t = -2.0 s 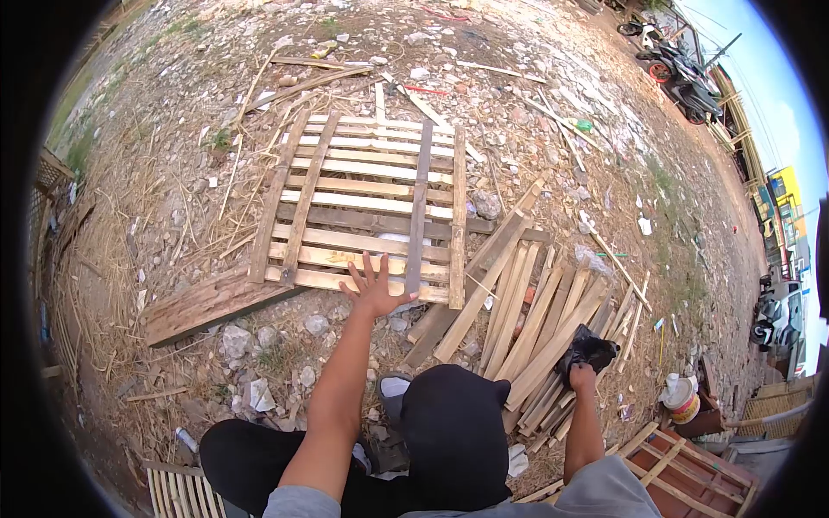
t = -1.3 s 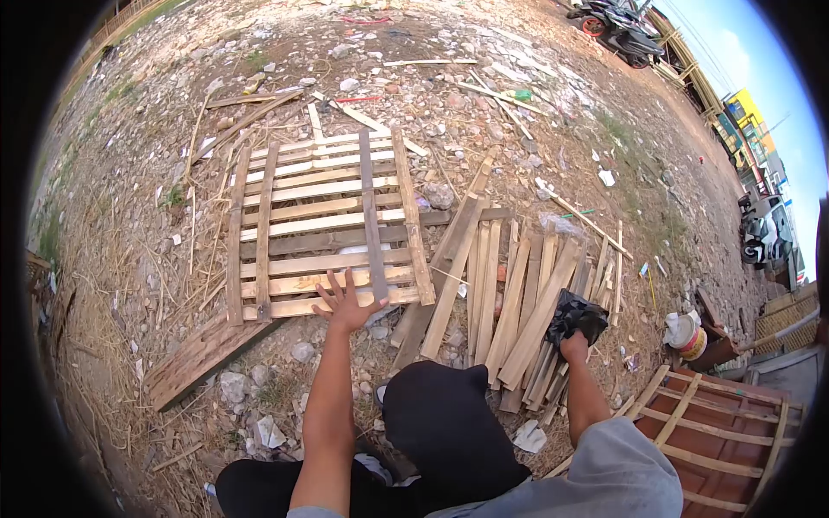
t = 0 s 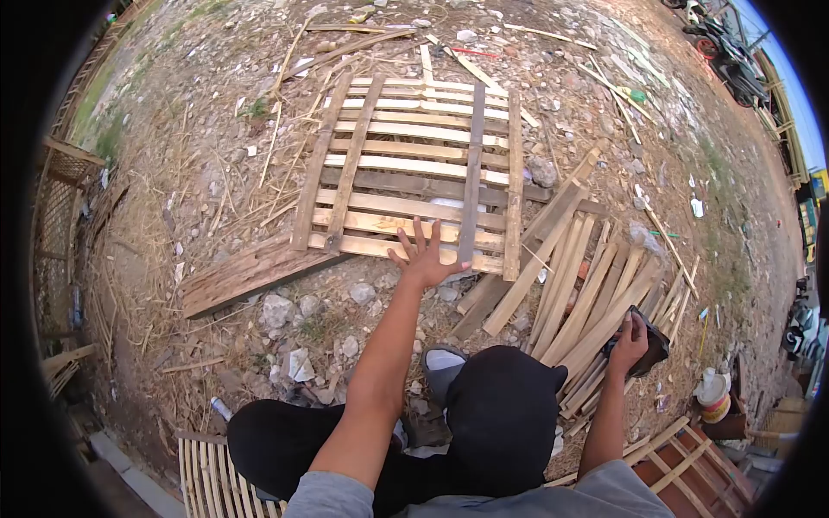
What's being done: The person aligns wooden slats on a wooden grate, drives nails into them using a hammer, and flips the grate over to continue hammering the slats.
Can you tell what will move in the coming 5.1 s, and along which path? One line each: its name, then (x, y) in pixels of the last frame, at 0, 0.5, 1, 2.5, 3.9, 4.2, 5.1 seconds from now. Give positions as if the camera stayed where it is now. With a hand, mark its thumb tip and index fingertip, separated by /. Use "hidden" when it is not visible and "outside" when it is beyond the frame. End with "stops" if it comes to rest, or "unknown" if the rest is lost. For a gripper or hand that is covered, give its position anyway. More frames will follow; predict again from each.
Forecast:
small metal nail: hidden (478, 263) (475, 260) (461, 255) stops
left hand: (470, 270)/(436, 222) (470, 270)/(465, 238) (468, 271)/(470, 257) (468, 269)/(465, 258) unknown
right hand: (630, 317)/(631, 314) (484, 259)/(483, 251) (479, 258)/(476, 254) (465, 261)/(467, 257) (469, 261)/(470, 258) stops

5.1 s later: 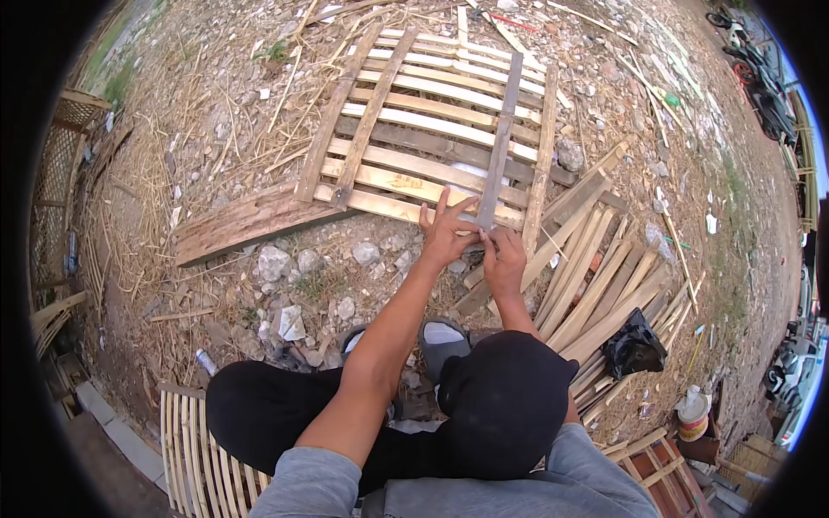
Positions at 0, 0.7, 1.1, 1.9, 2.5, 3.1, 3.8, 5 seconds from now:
slatted wooden grate: (437, 122) (436, 127) (448, 142) (449, 141) (443, 134) stops
right hand: (487, 237)/(489, 237) (506, 286)/(510, 273) (488, 399)/(500, 386) (491, 382)/(498, 371) (507, 296)/(516, 289) (503, 288)/(516, 279) stops

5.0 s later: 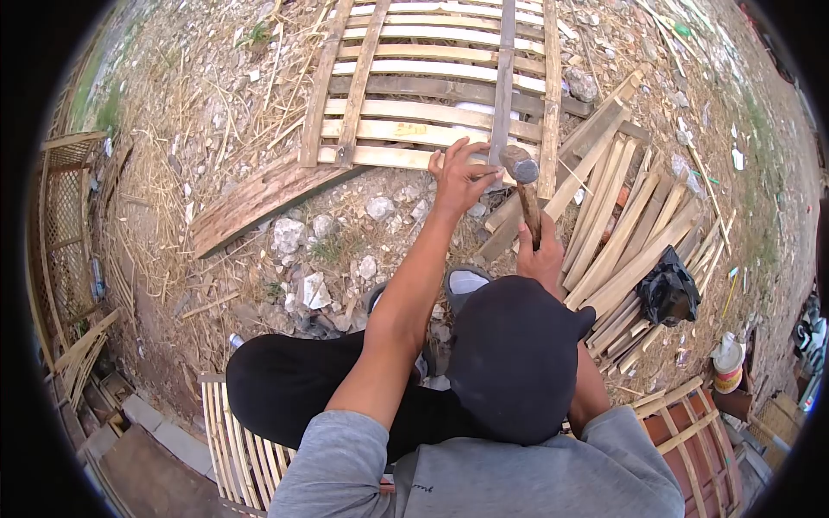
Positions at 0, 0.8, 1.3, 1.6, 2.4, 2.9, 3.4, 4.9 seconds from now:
wooden-handled hammer: (526, 192) (520, 193) (515, 189) (526, 189) (534, 188) (537, 188) (536, 192) (544, 180)
left hand: (498, 181)/(495, 173) (498, 179)/(495, 170) (497, 185)/(490, 172) (498, 185)/(492, 170) (500, 185)/(497, 162) (500, 185)/(497, 162) (499, 186)/(498, 162) (501, 193)/(479, 130)
right hand: (522, 225)/(535, 212) (521, 228)/(536, 214) (521, 225)/(534, 209) (528, 223)/(539, 208) (538, 226)/(550, 210) (536, 219)/(548, 202) (536, 223)/(547, 205) (543, 213)/(553, 198)

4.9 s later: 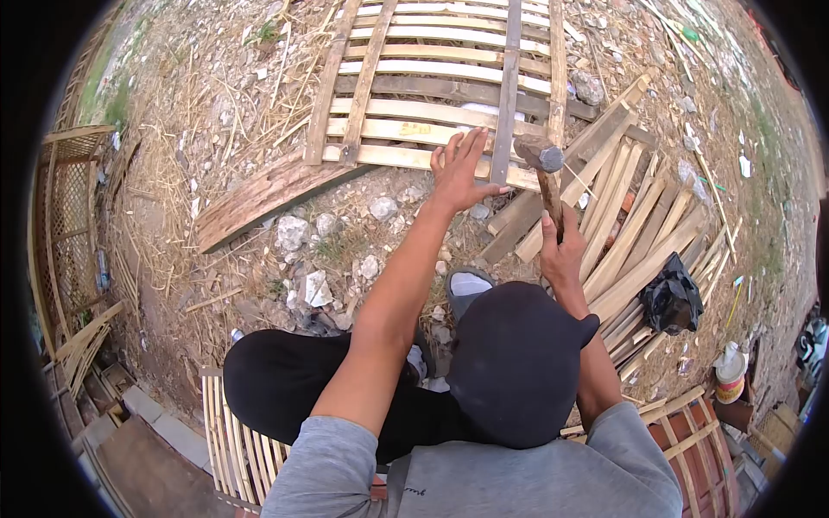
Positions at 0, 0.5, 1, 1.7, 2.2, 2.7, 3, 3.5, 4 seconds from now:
slatted wooden grate: (443, 75) (439, 72) (435, 71) (438, 73) (436, 80) (437, 86) stops
wooden-handled hammer: (547, 183) (530, 183) (527, 188) (529, 178) (539, 183) (546, 184) (577, 172) (615, 142) (563, 157)
left hand: (504, 195)/(483, 132) (504, 194)/(477, 129) (497, 199)/(481, 136) (492, 191)/(487, 138) (482, 141)/(466, 121) (485, 145)/(471, 124) (486, 143)/(487, 116) stops
right hand: (545, 217)/(556, 202) (531, 218)/(543, 202) (529, 214)/(541, 198) (535, 213)/(545, 205) (544, 216)/(553, 208) (552, 219)/(561, 209) (562, 212)/(576, 192) (593, 189)/(588, 184) (560, 200)/(569, 191)

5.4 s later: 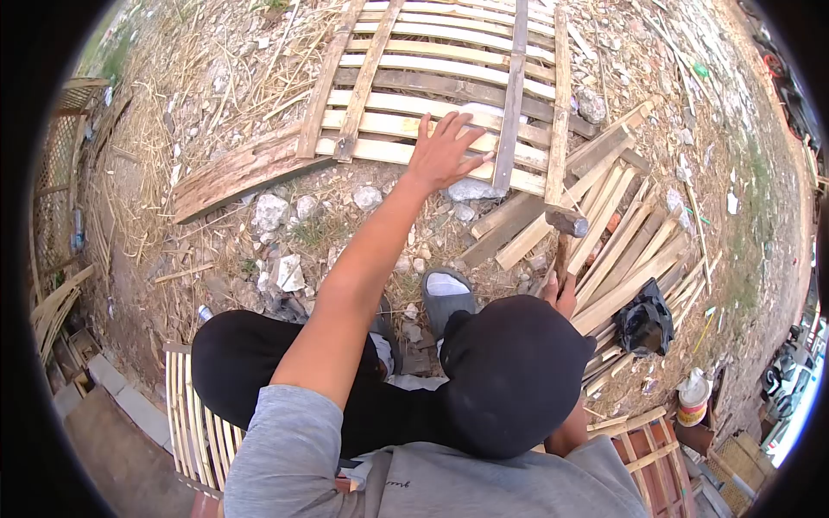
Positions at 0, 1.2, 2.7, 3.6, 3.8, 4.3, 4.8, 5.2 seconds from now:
slatted wooden grate: (443, 78) (451, 36) outside (326, 93) (320, 128) (277, 129) (347, 93) (394, 118)
left hand: (483, 157)/(482, 129) (473, 91)/(500, 80) unknown
right hand: (552, 274)/(558, 271) (504, 346)/(509, 344) (512, 331)/(509, 325) (563, 279)/(601, 247) (599, 232)/(654, 163) (558, 214)/(556, 179) (446, 208)/(441, 193) (415, 214)/(424, 197)

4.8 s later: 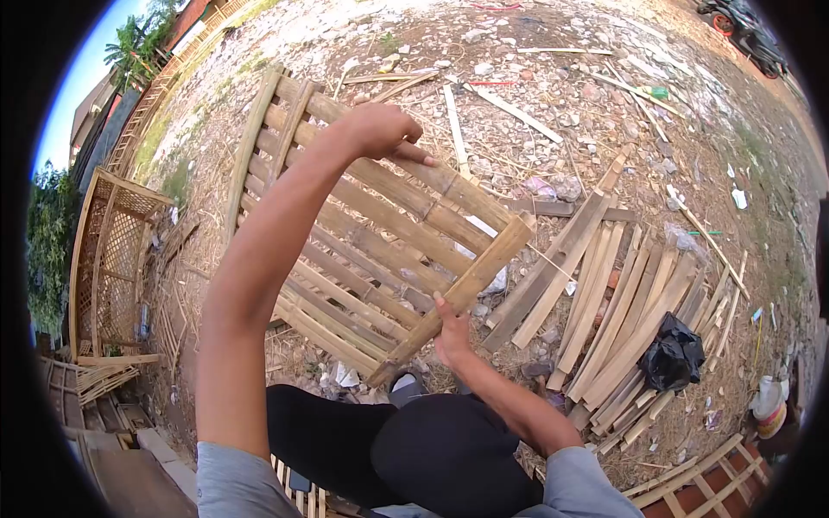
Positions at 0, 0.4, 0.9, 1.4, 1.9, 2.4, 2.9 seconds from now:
slatted wooden grate: (365, 233) (407, 246) (399, 259) (399, 259) (390, 262) (398, 255) (394, 256)
wooden-handled hammer: hidden hidden hidden hidden hidden (545, 268) (497, 226)
left hand: (430, 166)/(402, 144) (464, 194)/(462, 166) (288, 262)/(289, 240) (306, 432)/(298, 416) (391, 325)/(389, 313) (425, 270)/(418, 250) (426, 271)/(421, 252)
right hand: (437, 298)/(439, 291) (427, 310)/(435, 299) (490, 381)/(488, 378) (531, 435)/(547, 429) (544, 419)/(547, 404) (560, 317)/(566, 317) (520, 254)/(531, 247)

